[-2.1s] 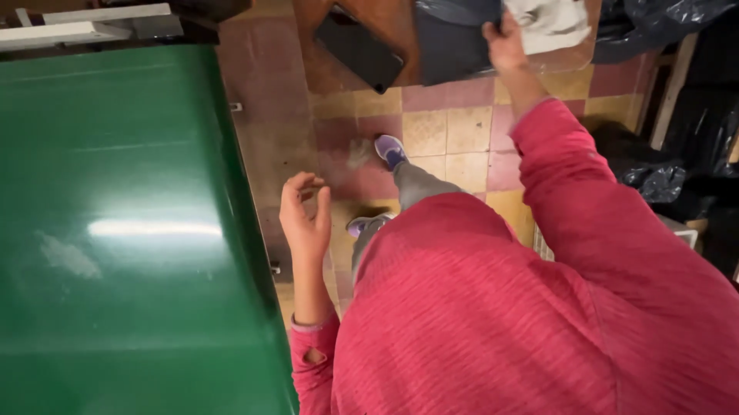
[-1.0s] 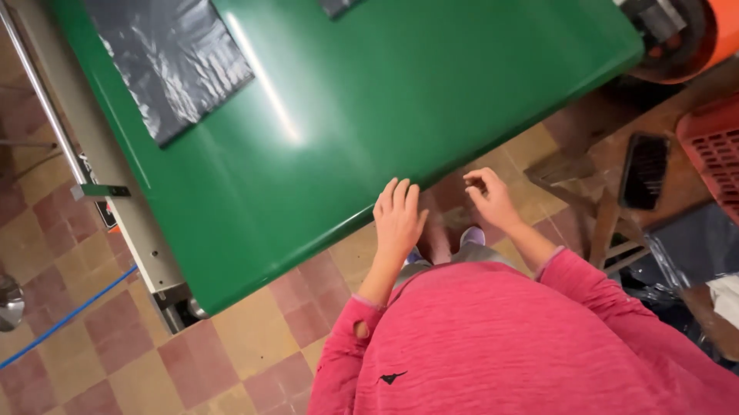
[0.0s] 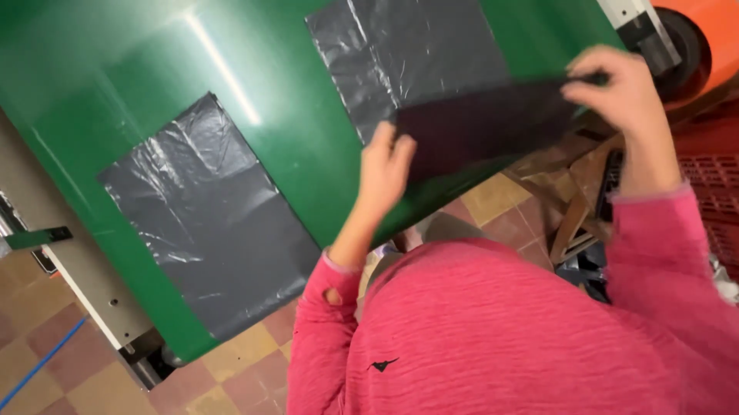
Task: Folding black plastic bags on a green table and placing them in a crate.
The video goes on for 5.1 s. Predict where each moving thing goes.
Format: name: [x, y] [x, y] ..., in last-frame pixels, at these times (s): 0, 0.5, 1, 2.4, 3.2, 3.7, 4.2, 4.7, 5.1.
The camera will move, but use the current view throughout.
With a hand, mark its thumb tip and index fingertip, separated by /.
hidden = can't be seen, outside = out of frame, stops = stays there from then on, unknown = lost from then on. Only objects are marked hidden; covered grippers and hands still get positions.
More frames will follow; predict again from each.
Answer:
black plastic bag: [445, 98] [411, 55] [425, 40] [452, 66] [494, 47] [494, 47] [494, 47] [494, 47] hidden
black plastic bag: [210, 217] [210, 217] [210, 217] [210, 217] [291, 179] [286, 119] [287, 107] [291, 122] [281, 119]
left hand: [406, 138]/[397, 141] [331, 26]/[317, 28] [335, 14]/[374, 14] [422, 53]/[404, 56] [265, 255]/[262, 245] [200, 152]/[223, 142] [240, 121]/[221, 106] [220, 117]/[240, 112] [210, 143]/[213, 130]

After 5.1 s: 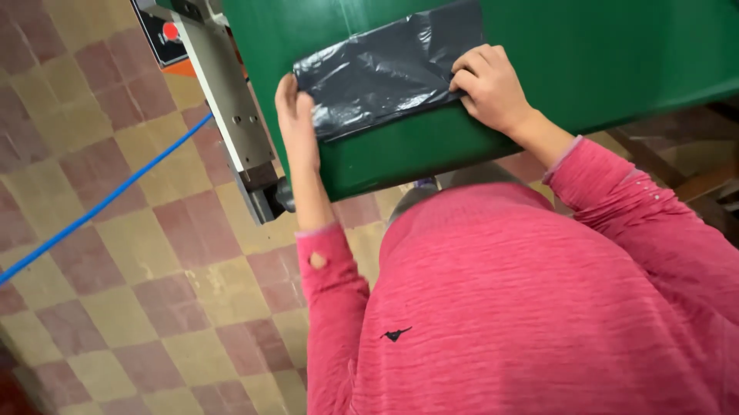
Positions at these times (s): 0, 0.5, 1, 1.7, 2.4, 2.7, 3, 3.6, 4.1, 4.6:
black plastic bag: [387, 71] [453, 85] [460, 63] [656, 32] [638, 20] [736, 114] outside outside stops
left hand: [301, 98]/[298, 75] [407, 138]/[396, 140] [409, 56]/[388, 62] outside outside [613, 87]/[635, 66] outside [631, 196]/[636, 190] [492, 219]/[483, 203] [422, 218]/[400, 187]
right hand: [462, 93]/[458, 89] [428, 153]/[418, 140] [464, 84]/[465, 79] [600, 41]/[634, 15] [609, 40]/outside [644, 93]/[720, 38] outside outside [528, 203]/[532, 179] [474, 201]/[478, 157]

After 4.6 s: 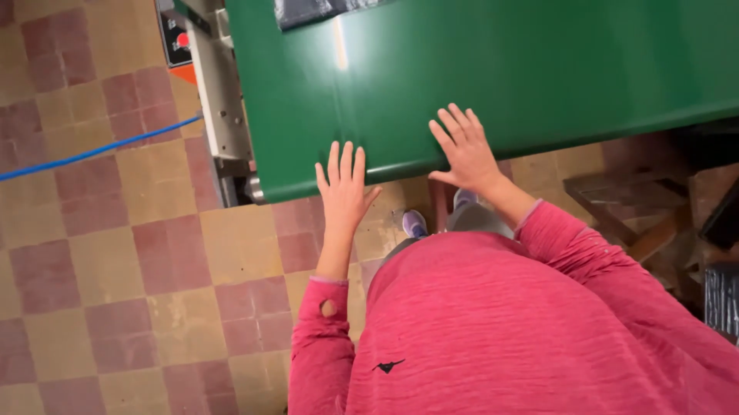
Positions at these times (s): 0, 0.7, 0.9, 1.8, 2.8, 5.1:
black plastic bag: [323, 10] [373, 84] [368, 82] [383, 81] [411, 103] [295, 103]
black plastic bag: hidden [624, 81] [624, 81] [624, 81] [624, 81] [509, 18]
left hand: [380, 190]/[359, 149] [315, 157]/[308, 150] [286, 46]/[284, 40] [293, 44]/[334, 48] [385, 89]/[391, 109] outside
right hand: [429, 176]/[431, 124] [444, 140]/[444, 136] [423, 28]/[419, 10] unknown

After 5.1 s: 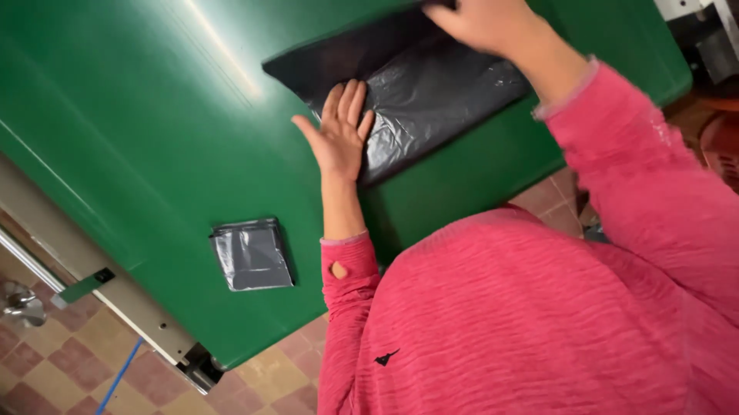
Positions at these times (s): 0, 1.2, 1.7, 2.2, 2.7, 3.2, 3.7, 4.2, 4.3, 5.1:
black plastic bag: [252, 255] [252, 255] [252, 255] [252, 255] [331, 282] [423, 313] hidden hidden hidden hidden
black plastic bag: [410, 92] [410, 109] [465, 110] [276, 208] [301, 228] [432, 300] [609, 225] [604, 229] [610, 232] [715, 357]
left hand: [299, 114]/[342, 84] [348, 108]/[370, 128] [400, 149]/[387, 147] [236, 239]/[220, 239] [279, 227]/[257, 223] [411, 316]/[414, 312] [453, 323]/[455, 307] [440, 323]/[439, 305] [438, 324]/[438, 308] [414, 333]/[403, 315]

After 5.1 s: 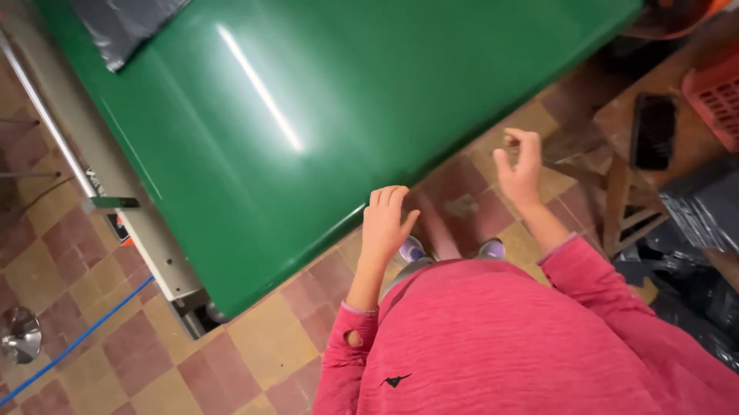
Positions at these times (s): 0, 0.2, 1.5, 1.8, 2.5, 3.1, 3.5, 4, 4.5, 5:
black plastic bag: hidden hidden [323, 92] [338, 79] [342, 96] [349, 110] [386, 106] [389, 122] [415, 111] [415, 111]
black plastic bag: [125, 23] [125, 23] [125, 23] [125, 23] [125, 23] [125, 23] [125, 23] [125, 23] [125, 23] [192, 264]
left hand: [417, 213]/[407, 189] [430, 199]/[416, 170] [261, 97]/[267, 93] [285, 96]/[281, 100] [276, 105]/[316, 91] [339, 173]/[325, 155] [352, 111]/[365, 126] [367, 104]/[347, 113] [297, 300]/[295, 303] [262, 301]/[262, 299]

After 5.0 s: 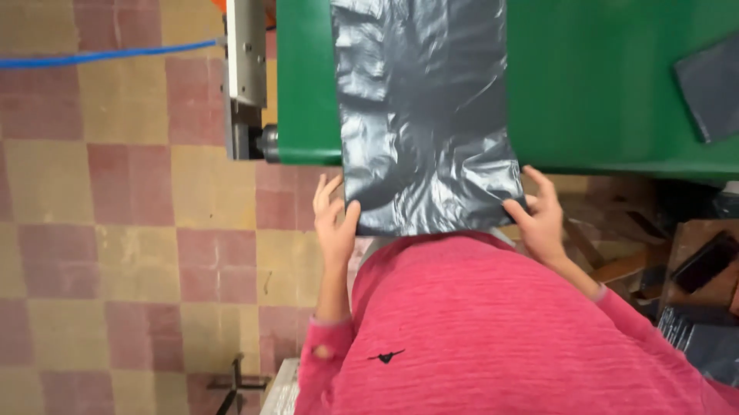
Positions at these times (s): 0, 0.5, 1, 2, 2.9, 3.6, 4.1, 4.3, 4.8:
black plastic bag: [710, 90] [710, 90] [710, 90] [710, 90] hidden hidden hidden [693, 125] hidden
black plastic bag: [425, 121] [419, 34] [407, 50] [416, 57] [427, 79] [596, 75] [561, 85] [552, 55] [697, 287]
left hand: [354, 196]/[352, 194] [361, 3]/outside [367, 18]/outside [366, 96]/[367, 80] [435, 54]/[418, 44] [641, 26]/[622, 19] [599, 65]/[600, 40] [657, 92]/[674, 73] [630, 216]/[647, 204]
right hand: [506, 195]/[518, 169] outside outside [475, 79]/[471, 71] [456, 100]/[458, 101] [659, 84]/[686, 87] [638, 95]/[704, 58] [658, 103]/[704, 69] [692, 306]/[709, 305]

